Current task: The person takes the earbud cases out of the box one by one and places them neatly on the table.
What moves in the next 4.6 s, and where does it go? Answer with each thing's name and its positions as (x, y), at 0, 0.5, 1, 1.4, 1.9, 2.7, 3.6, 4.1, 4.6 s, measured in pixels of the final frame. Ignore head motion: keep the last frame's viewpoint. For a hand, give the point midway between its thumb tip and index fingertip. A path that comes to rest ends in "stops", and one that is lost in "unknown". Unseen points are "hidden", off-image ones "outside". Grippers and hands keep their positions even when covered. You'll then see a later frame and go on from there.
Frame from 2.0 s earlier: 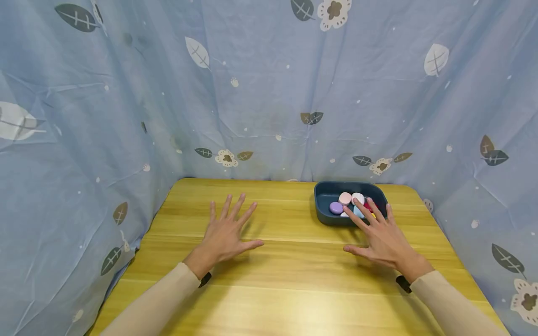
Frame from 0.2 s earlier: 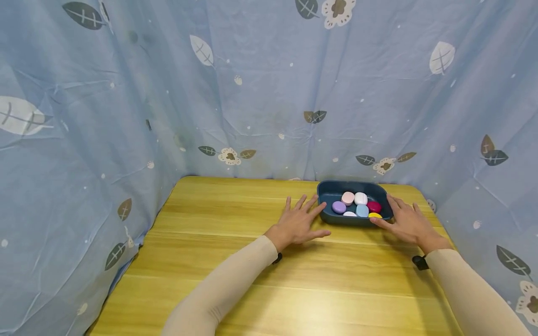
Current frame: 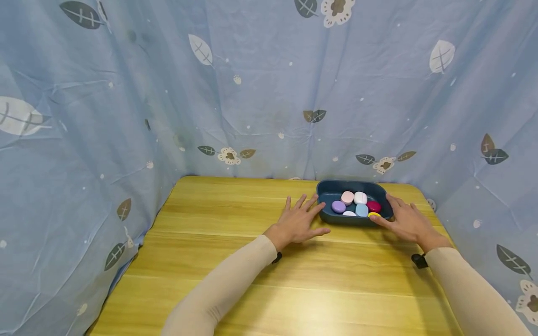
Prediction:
dark blue plastic box: (354, 203) (347, 207) (334, 213) (320, 217) (304, 223) (296, 226) stops
pink earbud case: (347, 198) (341, 201) (328, 207) (315, 211) (300, 216) (292, 220) stops
purple earbud case: (338, 206) (331, 211) (318, 217) (305, 221) (289, 226) (282, 231) stops
white earbud case: (361, 198) (354, 202) (342, 208) (329, 211) (314, 216) (307, 220) stops
light blue earbud case: (361, 210) (354, 215) (341, 221) (328, 226) (312, 231) (306, 236) stops
left hand: (325, 216) (315, 218) (299, 225) (286, 230) (267, 233) (260, 240) (281, 225) (296, 219) (300, 223)
right hand: (378, 207) (369, 208) (357, 215) (345, 220) (330, 225) (321, 229) stops

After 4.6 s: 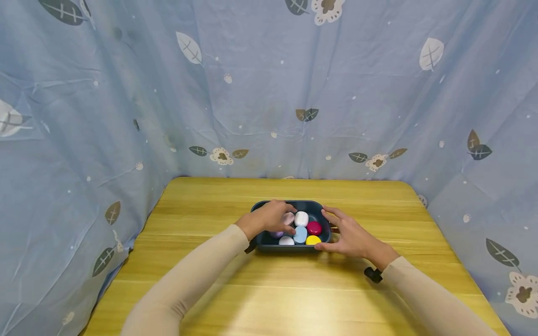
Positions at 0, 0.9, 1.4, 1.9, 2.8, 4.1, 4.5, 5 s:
pink earbud case: (288, 218) (289, 220) (286, 217) (265, 207) (237, 214) (239, 223) stops
left hand: (294, 223) (290, 223) (289, 218) (267, 209) (238, 215) (244, 213) (257, 213) (276, 221)

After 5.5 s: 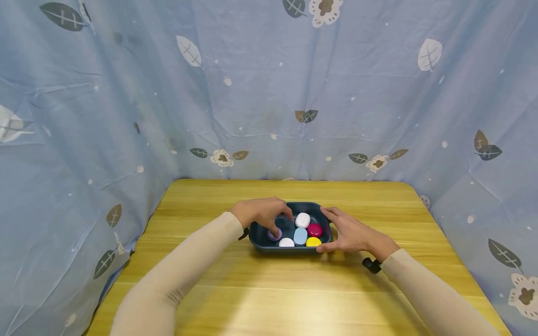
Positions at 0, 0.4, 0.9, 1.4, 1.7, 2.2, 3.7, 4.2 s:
purple earbud case: (274, 234) (276, 234) (278, 232) (276, 224) (267, 220) (250, 213) (218, 222) (218, 222)
left hand: (284, 230) (279, 237) (281, 237) (278, 228) (270, 223) (255, 215) (221, 223) (223, 220)

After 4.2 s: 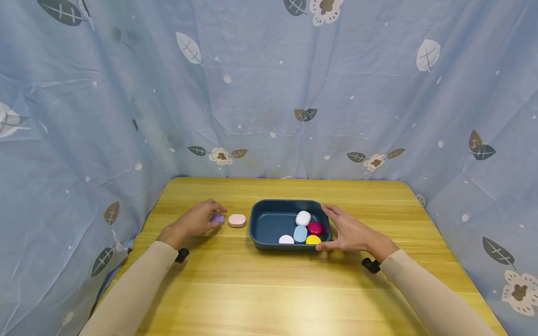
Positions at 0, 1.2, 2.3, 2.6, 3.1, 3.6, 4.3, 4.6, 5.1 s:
white earbud case: (303, 218) (303, 218) (301, 218) (298, 219) (299, 220) (300, 220) (292, 216) (276, 213) (250, 208)
left hand: (222, 218) (291, 217) (305, 224) (303, 225) (302, 223) (300, 224) (293, 219) (277, 216) (250, 210)

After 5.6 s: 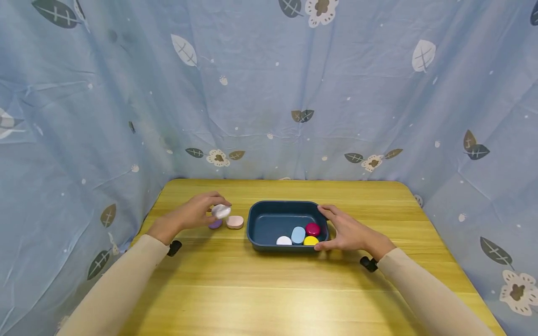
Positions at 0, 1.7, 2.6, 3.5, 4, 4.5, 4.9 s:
white earbud case: (221, 211) (194, 220) hidden (193, 220) stops
left hand: (221, 213) (196, 221) (249, 210) (295, 228) (299, 237) (298, 233) (298, 230)

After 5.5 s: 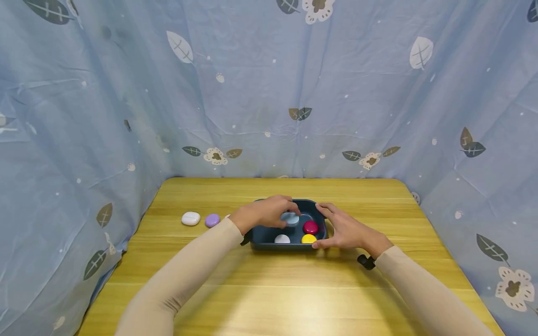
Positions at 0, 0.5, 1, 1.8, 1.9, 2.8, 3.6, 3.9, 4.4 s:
light blue earbud case: (290, 218) (272, 213) (251, 217) (227, 229) (227, 232) (229, 237) (229, 237) hidden hidden
left hand: (292, 222) (274, 216) (251, 217) (229, 230) (229, 232) (232, 230) (276, 227) (284, 229) (283, 240)

